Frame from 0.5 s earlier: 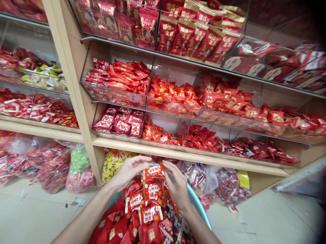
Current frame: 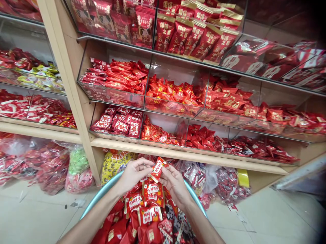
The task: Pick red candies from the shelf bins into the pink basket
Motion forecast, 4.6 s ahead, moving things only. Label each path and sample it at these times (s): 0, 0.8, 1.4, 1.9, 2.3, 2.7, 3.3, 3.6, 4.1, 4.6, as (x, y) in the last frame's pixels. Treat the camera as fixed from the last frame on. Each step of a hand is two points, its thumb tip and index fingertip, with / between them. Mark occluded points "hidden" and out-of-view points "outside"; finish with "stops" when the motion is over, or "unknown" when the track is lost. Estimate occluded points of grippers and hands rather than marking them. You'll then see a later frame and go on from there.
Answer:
red candy packet with white label: (158, 169) (158, 180) stops
red candy packet with white label: hidden hidden hidden hidden hidden hidden (153, 156) (151, 170) (149, 173) (148, 172)
left hand: (154, 170)/(154, 166) (144, 160)/(144, 158) (157, 183)/(160, 183) (144, 164)/(146, 163) (143, 166)/(144, 164) (143, 165)/(144, 164) (143, 164)/(146, 155) (146, 170)/(150, 161) (148, 164)/(146, 167) (146, 162)/(147, 165)
right hand: (164, 169)/(161, 168) (161, 174)/(159, 174) (162, 171)/(164, 172) (170, 156)/(169, 156) (169, 137)/(170, 137) (172, 134)/(170, 135) (163, 158)/(162, 161) (162, 173)/(163, 177) (158, 175)/(158, 180) (158, 177)/(158, 181)

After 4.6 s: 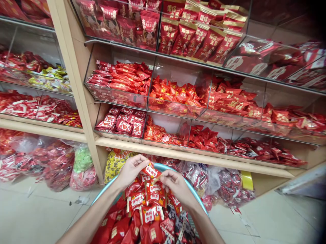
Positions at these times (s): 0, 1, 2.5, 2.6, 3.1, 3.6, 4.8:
red candy packet with white label: (151, 171) (152, 171) (142, 176) (142, 176) (142, 176) (142, 176) hidden
left hand: (149, 162)/(150, 164) (150, 172)/(150, 168) (146, 162)/(142, 164) (144, 160)/(141, 164) (144, 161)/(140, 170) (143, 161)/(140, 170) (149, 162)/(146, 166)
right hand: (161, 176)/(161, 180) (162, 173)/(160, 172) (164, 170)/(163, 170) (163, 170)/(162, 170) (176, 143)/(176, 144) (180, 139)/(178, 140) (163, 169)/(162, 176)

